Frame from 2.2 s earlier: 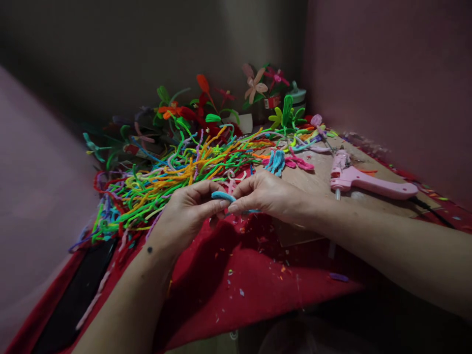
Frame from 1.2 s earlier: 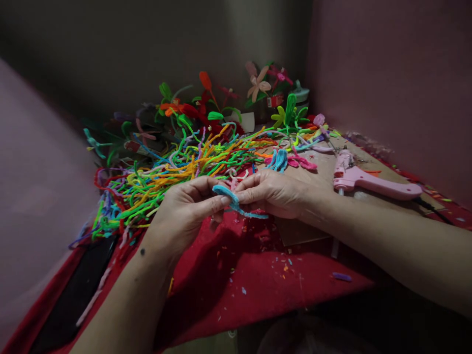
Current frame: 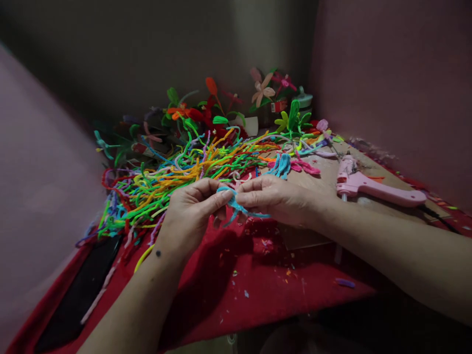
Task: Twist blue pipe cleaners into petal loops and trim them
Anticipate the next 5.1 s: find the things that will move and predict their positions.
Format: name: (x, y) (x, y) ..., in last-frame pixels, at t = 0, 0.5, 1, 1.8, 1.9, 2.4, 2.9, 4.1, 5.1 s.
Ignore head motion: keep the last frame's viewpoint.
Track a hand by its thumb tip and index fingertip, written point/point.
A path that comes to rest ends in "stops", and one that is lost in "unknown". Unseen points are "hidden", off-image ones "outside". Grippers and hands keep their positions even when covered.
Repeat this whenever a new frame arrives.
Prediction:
light blue pipe cleaner: (235, 202) (236, 202) (239, 189) (235, 198) (234, 200) (237, 203) (232, 200) (242, 183) (241, 181)
left hand: (233, 193)/(231, 198) (236, 196)/(235, 199) (246, 205)/(242, 208) (233, 191)/(230, 200) (233, 194)/(228, 201) (234, 194)/(235, 200) (226, 184)/(228, 193) (233, 196)/(234, 203) (246, 188)/(245, 186)
right hand: (235, 202)/(240, 209) (233, 210)/(242, 218) (234, 198)/(246, 206) (236, 208)/(246, 213) (235, 209)/(247, 213) (237, 211)/(250, 216) (231, 208)/(241, 214) (239, 190)/(248, 194) (239, 183)/(246, 188)

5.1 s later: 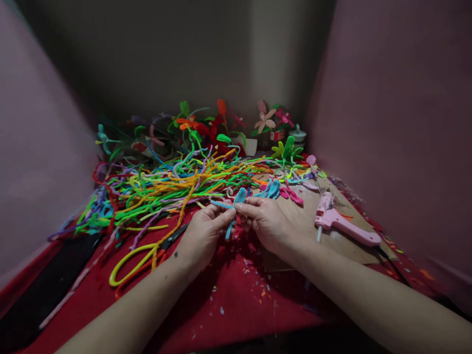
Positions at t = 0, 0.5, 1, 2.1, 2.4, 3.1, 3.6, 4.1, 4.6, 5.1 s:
left hand: (239, 211)/(239, 208) (239, 213)/(237, 207) (240, 214)/(238, 216) (241, 216)/(237, 226) (238, 215)/(237, 219) (234, 220)/(239, 217) (238, 219)/(234, 229) (224, 219)/(235, 209) (241, 222)/(236, 235) (225, 214)/(223, 221)
right hand: (235, 207)/(239, 211) (234, 209)/(240, 212) (237, 206)/(239, 214) (248, 188)/(242, 201) (234, 208)/(239, 215) (237, 214)/(243, 221) (241, 214)/(247, 223) (239, 214)/(245, 221) (241, 212)/(244, 220) (235, 204)/(238, 215)

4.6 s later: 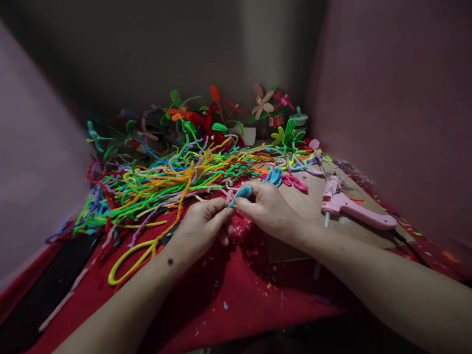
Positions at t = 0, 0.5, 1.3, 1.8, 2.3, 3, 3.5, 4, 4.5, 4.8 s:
light blue pipe cleaner: (239, 196) (242, 191) (269, 176) (272, 171) (270, 173) (272, 168) (265, 178) stops
left hand: (240, 210)/(235, 225) (222, 204)/(221, 211) (263, 184)/(259, 187) (269, 183)/(262, 186) (269, 179)/(259, 178) (269, 182)/(267, 187) (240, 178)/(234, 186) (226, 219)/(228, 223) (229, 225)/(231, 227) (227, 226)/(235, 222)
right hand: (240, 201)/(243, 208) (232, 192)/(236, 204) (215, 253)/(223, 251) (216, 251)/(224, 249) (215, 250)/(223, 247) (215, 251)/(223, 249) (215, 250)/(231, 251) (216, 260)/(239, 266) (214, 263)/(233, 263) (213, 266)/(233, 265)

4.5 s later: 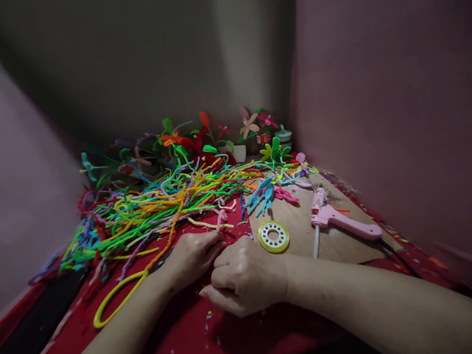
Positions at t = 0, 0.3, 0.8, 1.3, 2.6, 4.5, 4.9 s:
light blue pipe cleaner: hidden hidden hidden hidden hidden (118, 147) (10, 67)
left hand: (222, 249)/(224, 250) (220, 249)/(228, 244) (219, 250)/(229, 237) (221, 248)/(223, 244) (169, 219)/(179, 205) (122, 144)/(124, 145) (6, 81)/(11, 68)
right hand: (202, 295)/(224, 292) (201, 298)/(224, 295) (201, 300)/(226, 294) (205, 302)/(228, 304) (212, 284)/(227, 299) (208, 281)/(224, 292) (206, 286)/(224, 295)

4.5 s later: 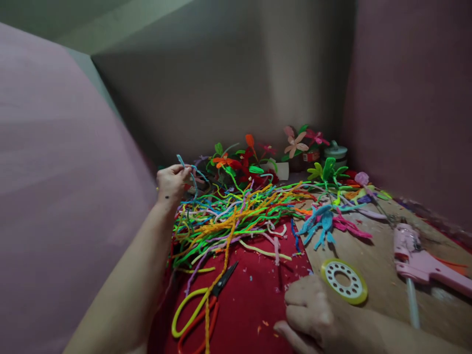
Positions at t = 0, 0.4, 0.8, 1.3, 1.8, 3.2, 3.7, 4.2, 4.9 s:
light blue pipe cleaner: (189, 170) (141, 125) (284, 237) (285, 228) (283, 254) (271, 259) (282, 249) (309, 242) (270, 229)
left hand: (192, 169)/(192, 168) (139, 135)/(140, 125) (271, 256)/(273, 246) (217, 227)/(229, 231) (217, 231)/(226, 227) (198, 236)/(212, 228) (253, 246)/(264, 250) (298, 270)/(296, 268) (293, 245)/(289, 239)
right hand: (281, 320)/(298, 336) (282, 327)/(301, 342) (314, 221)/(293, 219) (320, 202)/(315, 202) (320, 206)/(301, 212) (337, 197)/(346, 236) (330, 197)/(327, 203) (291, 246)/(293, 258) (295, 257)/(289, 252)

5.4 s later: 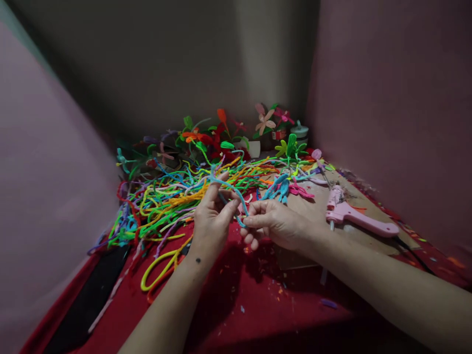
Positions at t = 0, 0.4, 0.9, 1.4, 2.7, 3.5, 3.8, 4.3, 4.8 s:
light blue pipe cleaner: (233, 190) (234, 199) (230, 200) (228, 196) (235, 204) (239, 207) (235, 216) (238, 218) (247, 212)
left hand: (237, 199)/(232, 177) (208, 186)/(193, 174) (247, 207)/(247, 210) (245, 206)/(244, 211) (246, 205)/(238, 220) (239, 213)/(245, 211) (242, 221)/(241, 225) (245, 223)/(237, 230) (246, 221)/(246, 220)
right hand: (241, 223)/(251, 221) (244, 220)/(255, 215) (247, 217)/(249, 217) (245, 218)/(252, 215) (246, 220)/(250, 223) (247, 215)/(251, 221) (249, 221)/(254, 229) (248, 224)/(249, 232) (249, 215)/(251, 222)

